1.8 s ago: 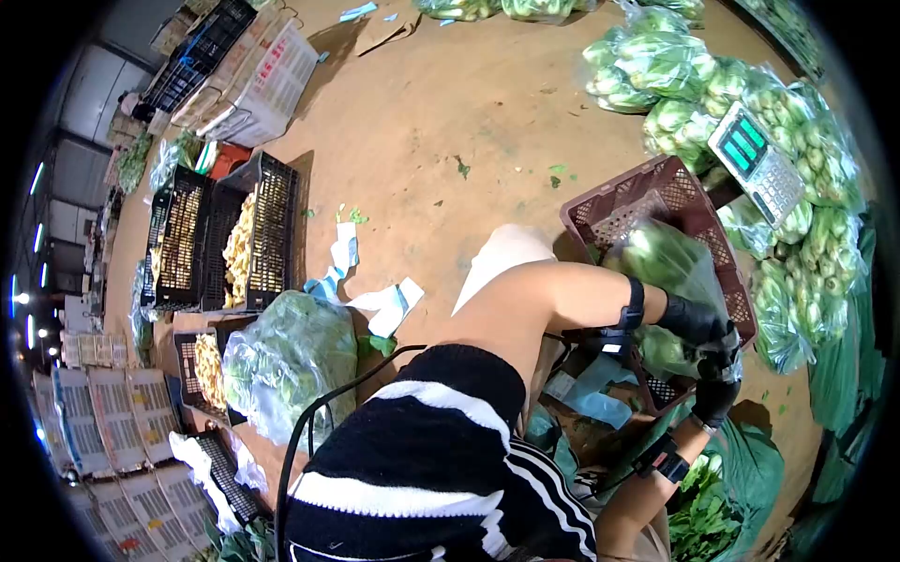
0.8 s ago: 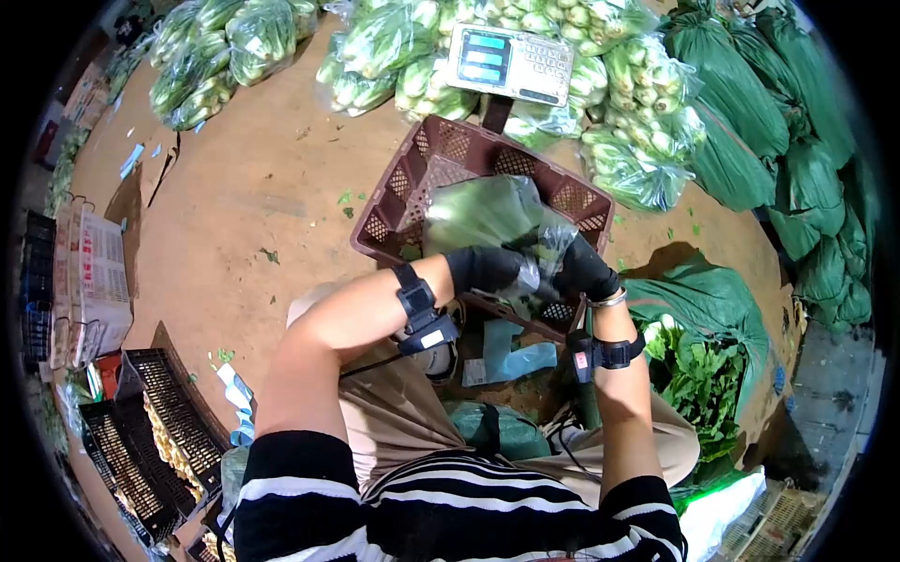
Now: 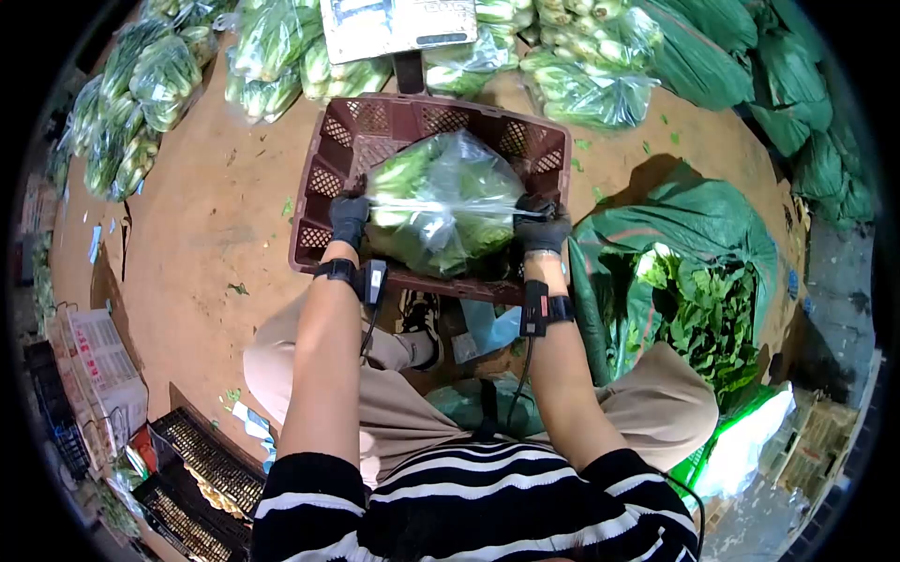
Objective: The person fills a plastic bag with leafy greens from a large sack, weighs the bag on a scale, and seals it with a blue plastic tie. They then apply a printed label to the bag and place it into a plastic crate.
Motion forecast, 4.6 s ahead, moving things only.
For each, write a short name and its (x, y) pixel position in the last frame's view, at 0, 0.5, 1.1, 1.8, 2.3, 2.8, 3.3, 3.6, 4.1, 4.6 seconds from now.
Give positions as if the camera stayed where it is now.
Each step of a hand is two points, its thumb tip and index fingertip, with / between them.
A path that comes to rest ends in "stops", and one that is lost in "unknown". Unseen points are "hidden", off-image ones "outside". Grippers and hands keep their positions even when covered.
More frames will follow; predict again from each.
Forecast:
clear plastic bag of leafy greens: (443, 205) (435, 204) (453, 199) (467, 207) (460, 205) stops
light blue label backing strip: (489, 327) (489, 327) (489, 327) (489, 327) (499, 331) (582, 399) (577, 471) (538, 472) (492, 443) (458, 424)
white printed label: (464, 347) (464, 347) (464, 347) (464, 347) (464, 347) (539, 410) (540, 419) (520, 419) (496, 408) (470, 395)
left hand: (367, 185)/(368, 186) (425, 114)/(428, 83) (382, 164)/(372, 158) (410, 166)/(387, 135) (474, 344)/(475, 331) (564, 385)/(557, 382) (540, 398)/(557, 370) (509, 383)/(520, 374) (478, 370)/(486, 363) (451, 357)/(459, 343)
right hand: (572, 189)/(568, 189) (473, 142)/(470, 109) (519, 219)/(509, 205) (556, 244)/(546, 232) (521, 327)/(520, 306) (581, 328)/(589, 304) (571, 439)/(594, 412) (547, 446)/(554, 432) (516, 414)/(519, 399) (496, 395)/(492, 391)

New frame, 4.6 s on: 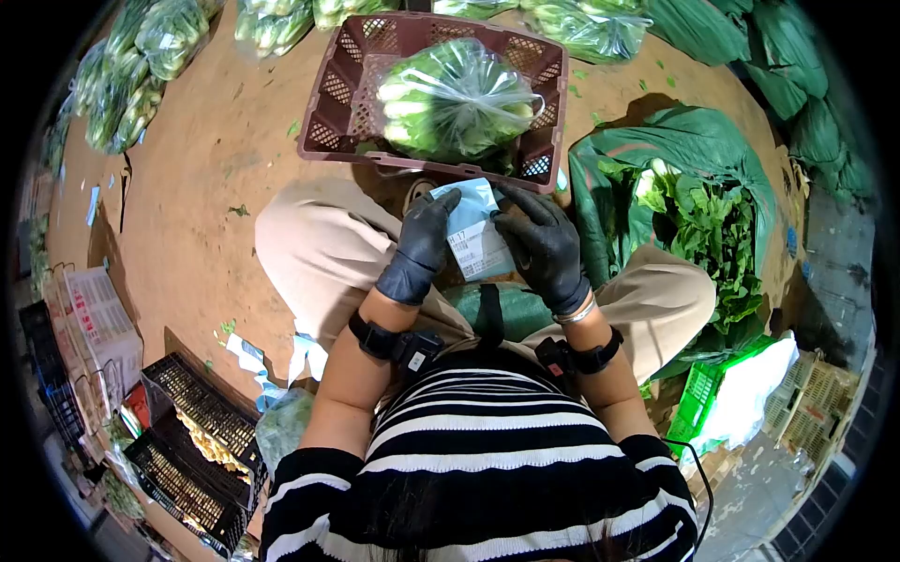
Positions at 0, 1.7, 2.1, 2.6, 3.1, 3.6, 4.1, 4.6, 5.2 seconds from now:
light blue label backing strip: (474, 218) (436, 186) (615, 308) (652, 310) (564, 246) (548, 273) (486, 221) (564, 277) (586, 281)
white printed label: (478, 250) (461, 70) stops
left hand: (459, 199)/(467, 190) (341, 128)/(334, 96) (499, 235)/(500, 233) (541, 279)/(540, 277) (525, 162)/(528, 127) (518, 233)/(547, 222) (349, 143)/(399, 115) (529, 270)/(548, 253) (561, 286)/(571, 262)
right hand: (509, 225)/(504, 214) (503, 299)/(476, 280) (689, 324)/(684, 277) (721, 308)/(712, 249) (597, 322)/(554, 305) (578, 296)/(566, 273) (573, 311)/(563, 285) (648, 267)/(629, 248) (599, 338)/(625, 304)

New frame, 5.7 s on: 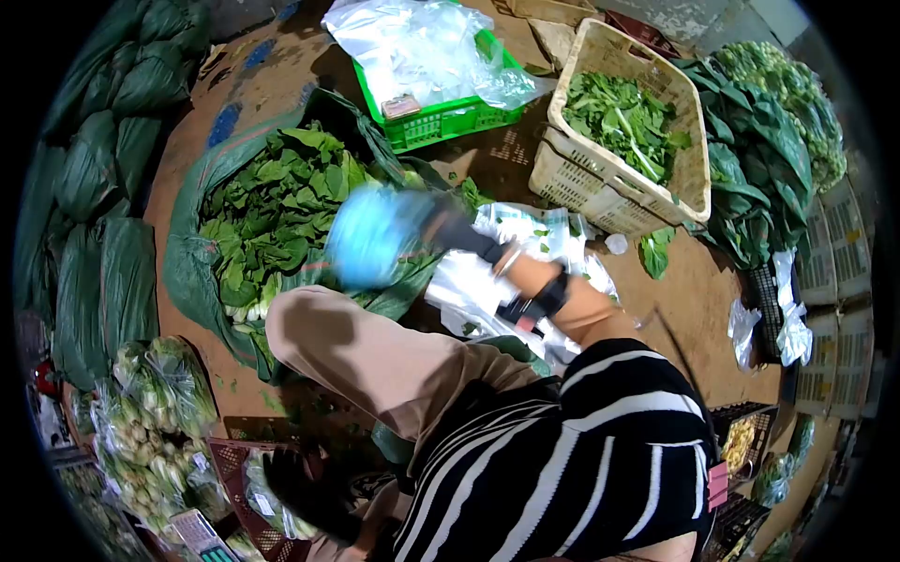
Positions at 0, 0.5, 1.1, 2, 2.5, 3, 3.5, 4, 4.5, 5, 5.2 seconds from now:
clear plastic bag of leafy greens: (270, 495) (270, 495) (280, 502) (293, 488) (294, 497) (293, 489) stops
light blue label backing strip: (368, 236) (577, 150) hidden hidden hidden hidden hidden hidden hidden hidden hidden
left hand: (273, 482)/(265, 464) outside (266, 537)/(263, 536) (248, 512)/(243, 512) (278, 522)/(282, 524) (281, 513)/(279, 517) (276, 522)/(276, 524) (278, 516)/(279, 517) stops
right hand: (466, 172)/(462, 138) (411, 174)/(406, 166) (249, 514)/(246, 515) (253, 492)/(248, 493) (264, 510)/(249, 515) (272, 514)/(257, 518) (273, 510)/(260, 513) stops

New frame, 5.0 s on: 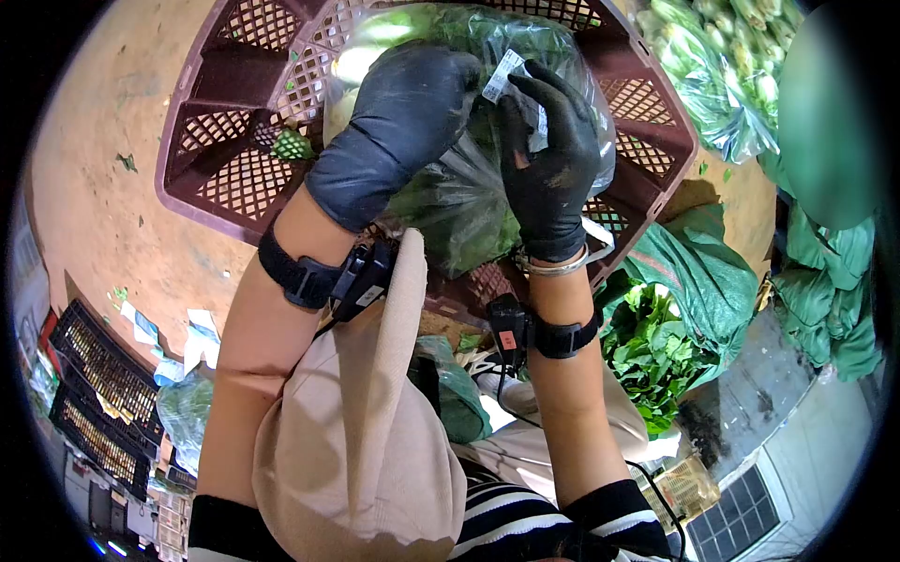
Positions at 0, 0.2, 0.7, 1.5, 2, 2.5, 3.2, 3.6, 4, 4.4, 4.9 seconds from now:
clear plastic bag of leafy greens: (468, 138) (467, 137) (465, 138) (468, 137) (468, 138) (469, 137) (468, 138) (469, 119) (486, 119) (473, 160) (469, 131)
white printed label: (506, 80) (500, 84) (502, 80) (500, 79) (505, 86) (519, 87) (511, 89) (515, 71) (516, 77) (506, 113) (509, 84)
left hand: (471, 90)/(467, 69) (464, 89)/(463, 73) (462, 93)/(461, 66) (463, 92)/(472, 70) (464, 89)/(459, 70) (455, 92)/(467, 71) (459, 96)/(468, 77) (443, 108)/(463, 70) (453, 88)/(448, 56) (462, 89)/(459, 67) (458, 98)/(457, 74)
right hand: (506, 104)/(521, 77) (486, 102)/(506, 73) (513, 89)/(521, 69) (515, 88)/(521, 70) (500, 99)/(514, 65) (510, 116)/(550, 79) (492, 115)/(526, 69) (484, 106)/(513, 60) (497, 93)/(532, 41) (495, 101)/(529, 51) (504, 107)/(530, 62)

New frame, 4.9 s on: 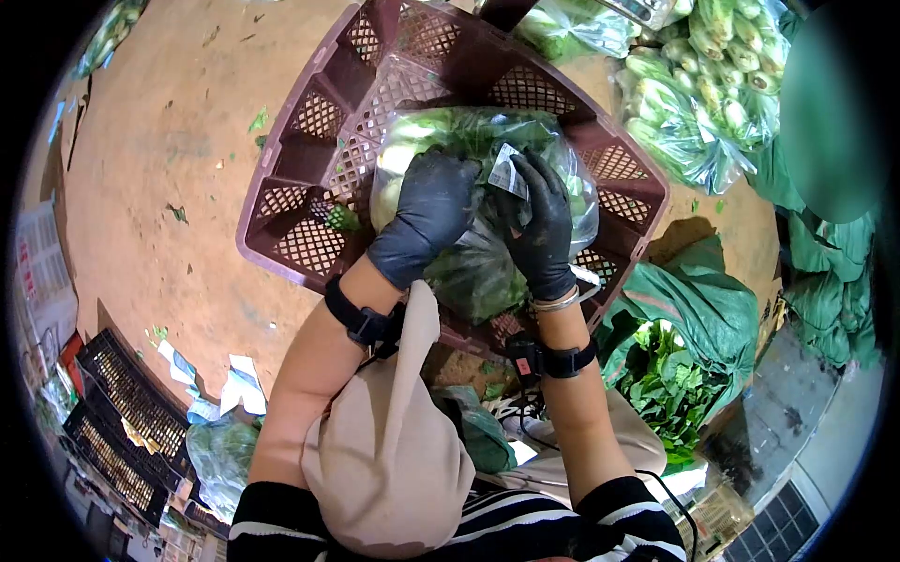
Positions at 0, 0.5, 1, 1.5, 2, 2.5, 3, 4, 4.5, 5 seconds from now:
white printed label: (508, 171) (507, 161) (503, 167) (504, 162) (506, 167) (509, 159) (514, 157) (530, 151) (535, 168) (525, 167)
left hand: (473, 183)/(471, 164) (481, 173)/(479, 159) (481, 183)/(478, 167) (479, 179)/(481, 167) (490, 185)/(483, 170) (491, 179)/(491, 166) (490, 179)/(489, 166) (494, 193)/(496, 187) (482, 209)/(481, 196) (471, 214)/(470, 204)
right hand: (506, 188)/(520, 154) (500, 184)/(511, 154) (504, 188)/(516, 162) (509, 182)/(510, 166) (520, 184)/(524, 163) (506, 181)/(509, 167) (534, 167)/(530, 160) (551, 160)/(549, 157) (560, 150)/(561, 154) (548, 165)/(541, 145)

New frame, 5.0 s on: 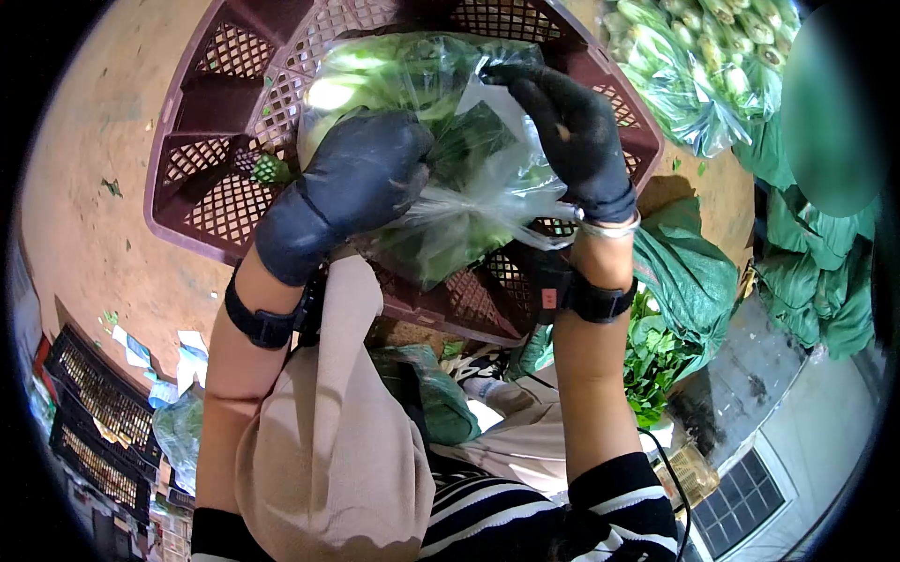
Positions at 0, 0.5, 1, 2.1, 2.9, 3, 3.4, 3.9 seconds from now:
clear plastic bag of leafy greens: (439, 155) (437, 156) (433, 157) (491, 155) (470, 154) stops
white printed label: (489, 101) (521, 119) (501, 88) hidden (579, 333) (569, 346) (547, 316) (545, 275)
left hand: (416, 162)/(414, 149) (421, 159)/(420, 126) (476, 127)/(477, 69) (580, 169)/(591, 154) (572, 371)/(568, 327) (565, 374)/(560, 329) (516, 324)/(512, 287) (512, 306)/(532, 227)
right hand: (522, 100)/(512, 74) (540, 153)/(543, 110) (534, 122)/(533, 101) (531, 210)/(578, 168) (597, 333)/(664, 232) (596, 353)/(656, 251) (572, 316)/(611, 281) (572, 313)/(608, 302)

